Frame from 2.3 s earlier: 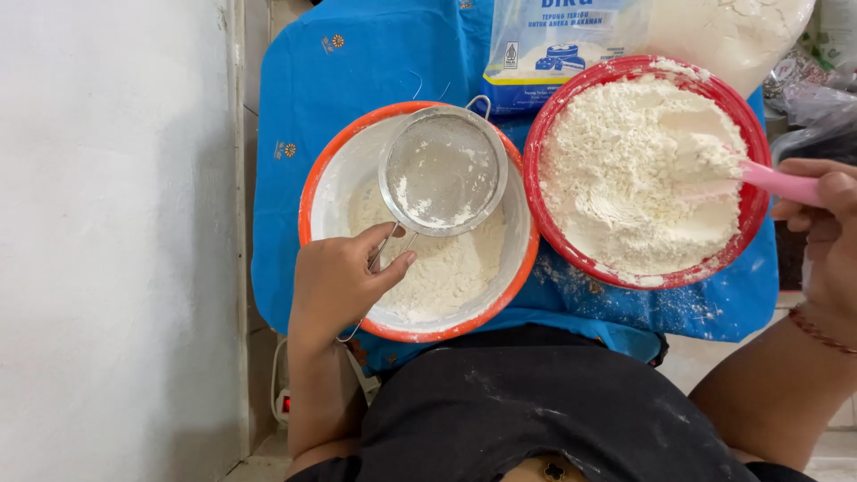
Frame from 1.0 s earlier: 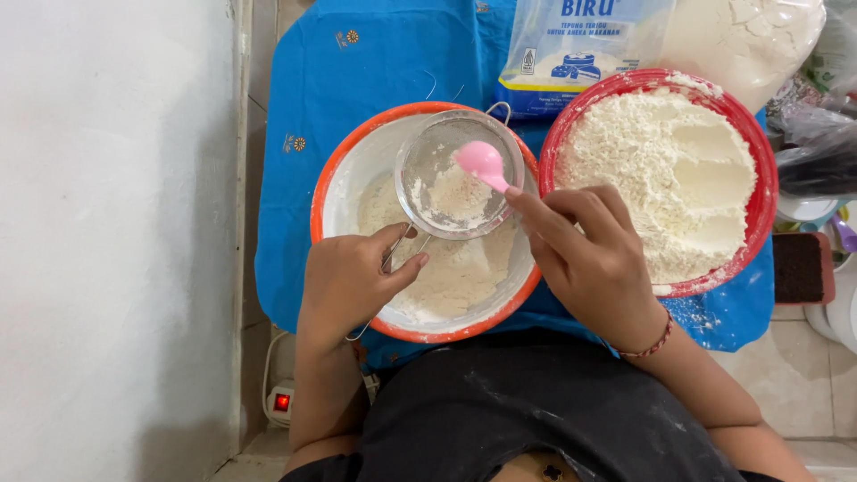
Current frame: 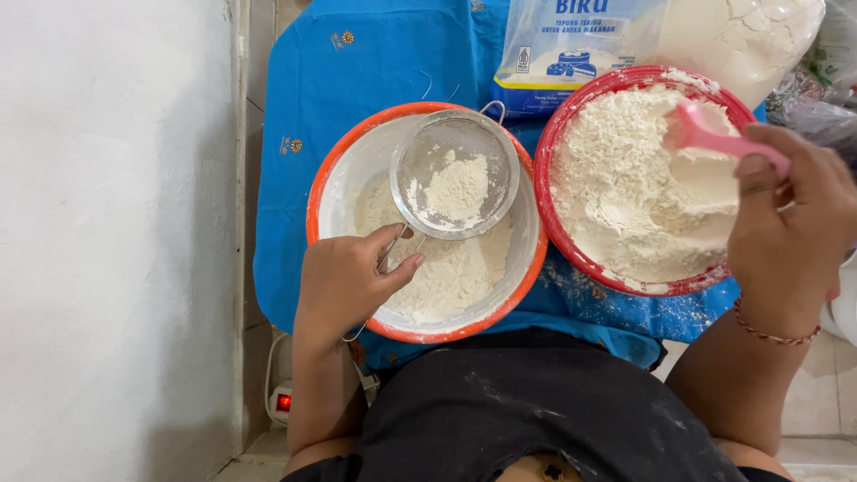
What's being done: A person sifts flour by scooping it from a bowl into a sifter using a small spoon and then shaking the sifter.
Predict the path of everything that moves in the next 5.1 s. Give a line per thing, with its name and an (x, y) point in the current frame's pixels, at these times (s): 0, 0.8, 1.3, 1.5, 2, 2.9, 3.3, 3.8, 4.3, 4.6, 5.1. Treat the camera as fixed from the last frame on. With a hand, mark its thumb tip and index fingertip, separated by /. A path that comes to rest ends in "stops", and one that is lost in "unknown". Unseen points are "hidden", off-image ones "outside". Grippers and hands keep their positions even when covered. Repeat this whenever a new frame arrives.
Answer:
pink plastic spoon: (724, 142) (742, 149) (605, 145) (487, 181) (503, 174) (498, 200) (487, 189) (472, 202) (478, 218) (495, 179) (483, 170)
right hand: (752, 151)/(755, 129) (827, 157)/(795, 140) (654, 154)/(647, 135) (511, 210)/(498, 183) (524, 212)/(508, 189) (518, 221)/(513, 189) (515, 220)/(491, 190) (499, 232)/(481, 204) (505, 250)/(474, 228) (520, 209)/(502, 178) (510, 205)/(491, 171)

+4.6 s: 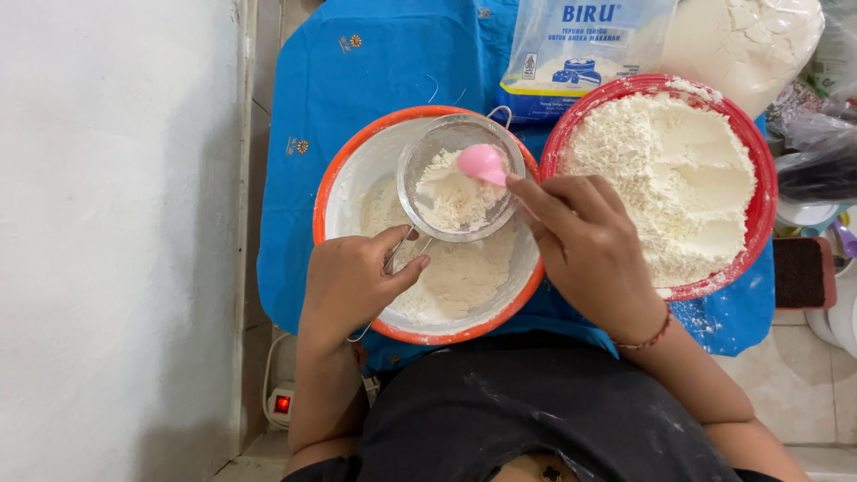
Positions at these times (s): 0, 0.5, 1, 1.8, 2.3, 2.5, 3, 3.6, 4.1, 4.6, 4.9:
pink plastic spoon: (503, 182) (492, 173) (513, 175) (508, 207) (506, 185) (500, 186) (476, 230) (478, 208) (509, 213) (492, 226) (494, 224)
right hand: (527, 212)/(511, 181) (517, 208)/(500, 174) (536, 201)/(526, 178) (528, 228)/(523, 207) (527, 210)/(521, 186) (518, 210)/(510, 185) (498, 251)/(496, 231) (499, 229)/(493, 210) (524, 229)/(524, 218) (515, 242)/(510, 226) (518, 244)/(514, 223)

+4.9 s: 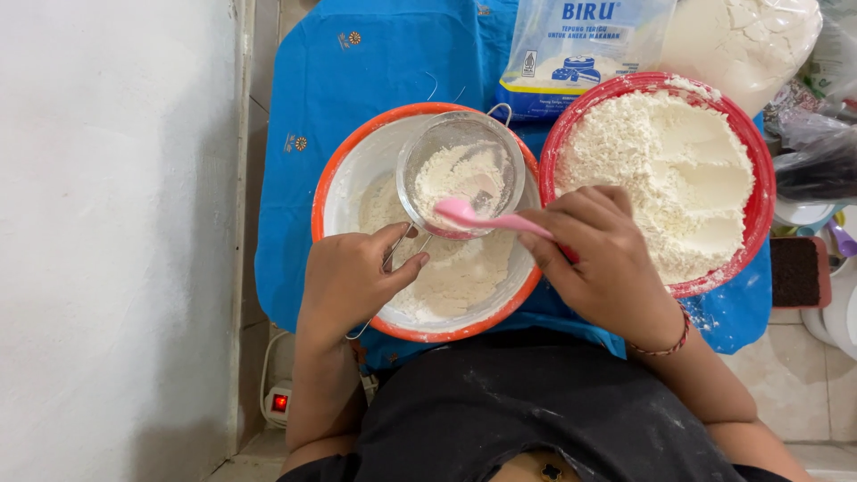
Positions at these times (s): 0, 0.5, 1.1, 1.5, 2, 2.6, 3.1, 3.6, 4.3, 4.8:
pink plastic spoon: (495, 222) (503, 190) (485, 208) (500, 181) (492, 195) (516, 204) (509, 210) (504, 204) (478, 218) (503, 189)
right hand: (519, 243)/(515, 221) (518, 212)/(515, 188) (509, 231)/(504, 208) (518, 206)/(517, 185) (513, 218)/(505, 197) (536, 219)/(533, 207) (528, 225)/(526, 216) (522, 222)/(520, 208) (504, 239)/(501, 221) (519, 208)/(514, 190)

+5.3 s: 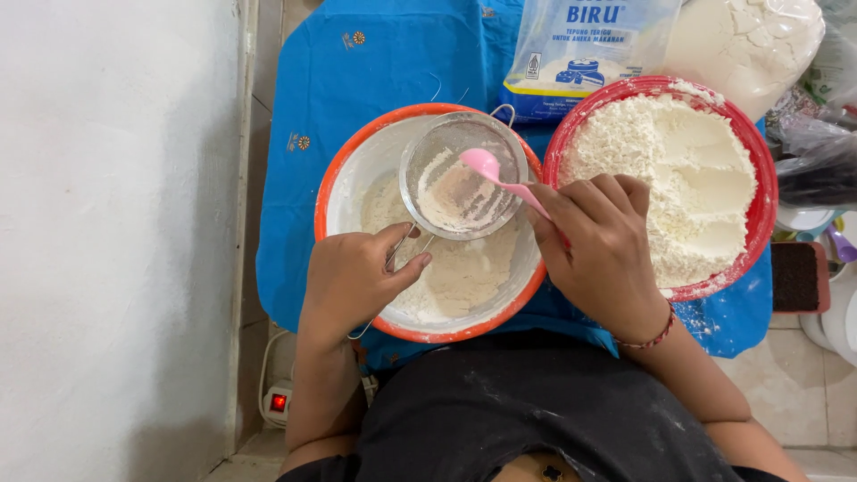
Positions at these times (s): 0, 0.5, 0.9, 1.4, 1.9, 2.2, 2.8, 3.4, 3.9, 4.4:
pink plastic spoon: (512, 187) (484, 225) (487, 203) (494, 195) (494, 184) (501, 199) (509, 205) (517, 180) (512, 205) (504, 224)
right hand: (532, 212)/(527, 188) (511, 246)/(507, 226) (511, 222)/(507, 206) (511, 219)/(508, 193) (512, 206)/(510, 187) (516, 221)/(514, 207) (532, 221)/(526, 203) (538, 204)/(535, 186) (538, 226)/(528, 205) (529, 243)/(524, 225)

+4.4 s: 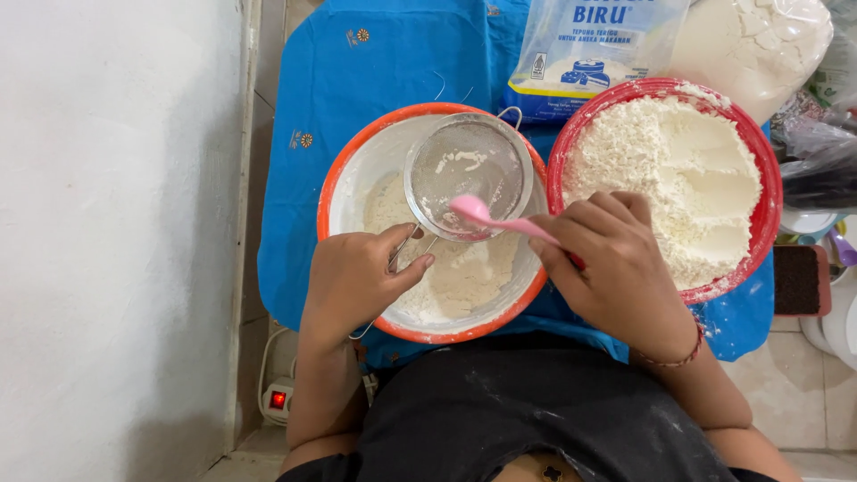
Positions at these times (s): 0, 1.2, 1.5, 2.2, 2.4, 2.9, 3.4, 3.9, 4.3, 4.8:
metal mesh sifter: (469, 177) (468, 177) (468, 175) (467, 166) (468, 162) (464, 157) (424, 125) (429, 128) stops
pink plastic spoon: (508, 225) (502, 202) (512, 181) (483, 206) (510, 179) (489, 223) (544, 211) (461, 242) (482, 225) (463, 229)
left hand: (425, 258)/(412, 231) (426, 258)/(413, 233) (426, 257)/(413, 232) (424, 254)/(415, 227) (424, 255)/(416, 229) (423, 253)/(411, 224) (405, 239)/(395, 208) stops
right hand: (533, 244)/(528, 226) (524, 221)/(529, 220) (535, 199)/(531, 181) (509, 232)/(503, 205) (530, 203)/(528, 178) (523, 248)/(514, 224) (554, 212)/(556, 210) (478, 257)/(467, 241) (497, 240)/(491, 226) (485, 247)/(473, 229)

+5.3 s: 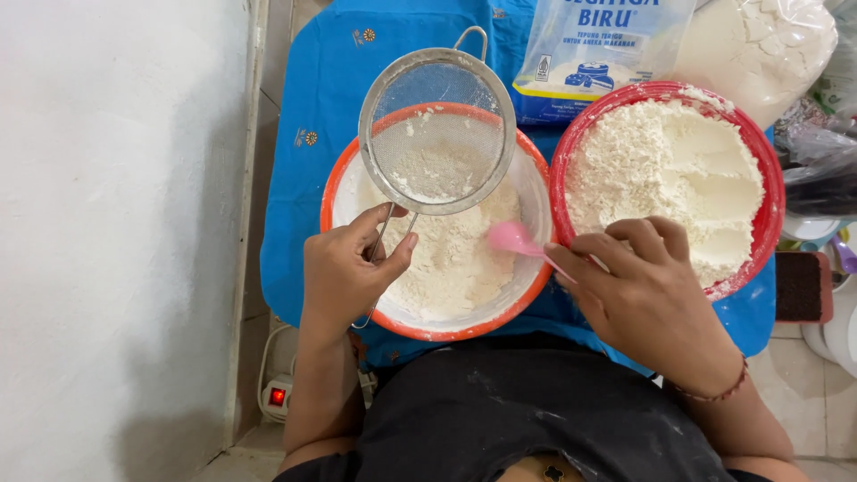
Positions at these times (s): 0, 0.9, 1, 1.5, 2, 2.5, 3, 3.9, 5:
metal mesh sifter: (437, 131) (461, 172) (460, 171) (454, 170) (456, 168) (454, 168) (460, 171) stops
pink plastic spoon: (536, 252) (779, 206) (802, 196) (764, 196) (720, 187) (760, 171) (662, 143) (501, 188) (479, 208)
right hand: (569, 280)/(549, 248) (833, 241)/outside (854, 231)/outside (798, 210)/(806, 187) (757, 186)/(740, 168) (843, 194)/(817, 173) (718, 159)/(709, 139) (517, 219)/(500, 198) (505, 235)/(488, 213)

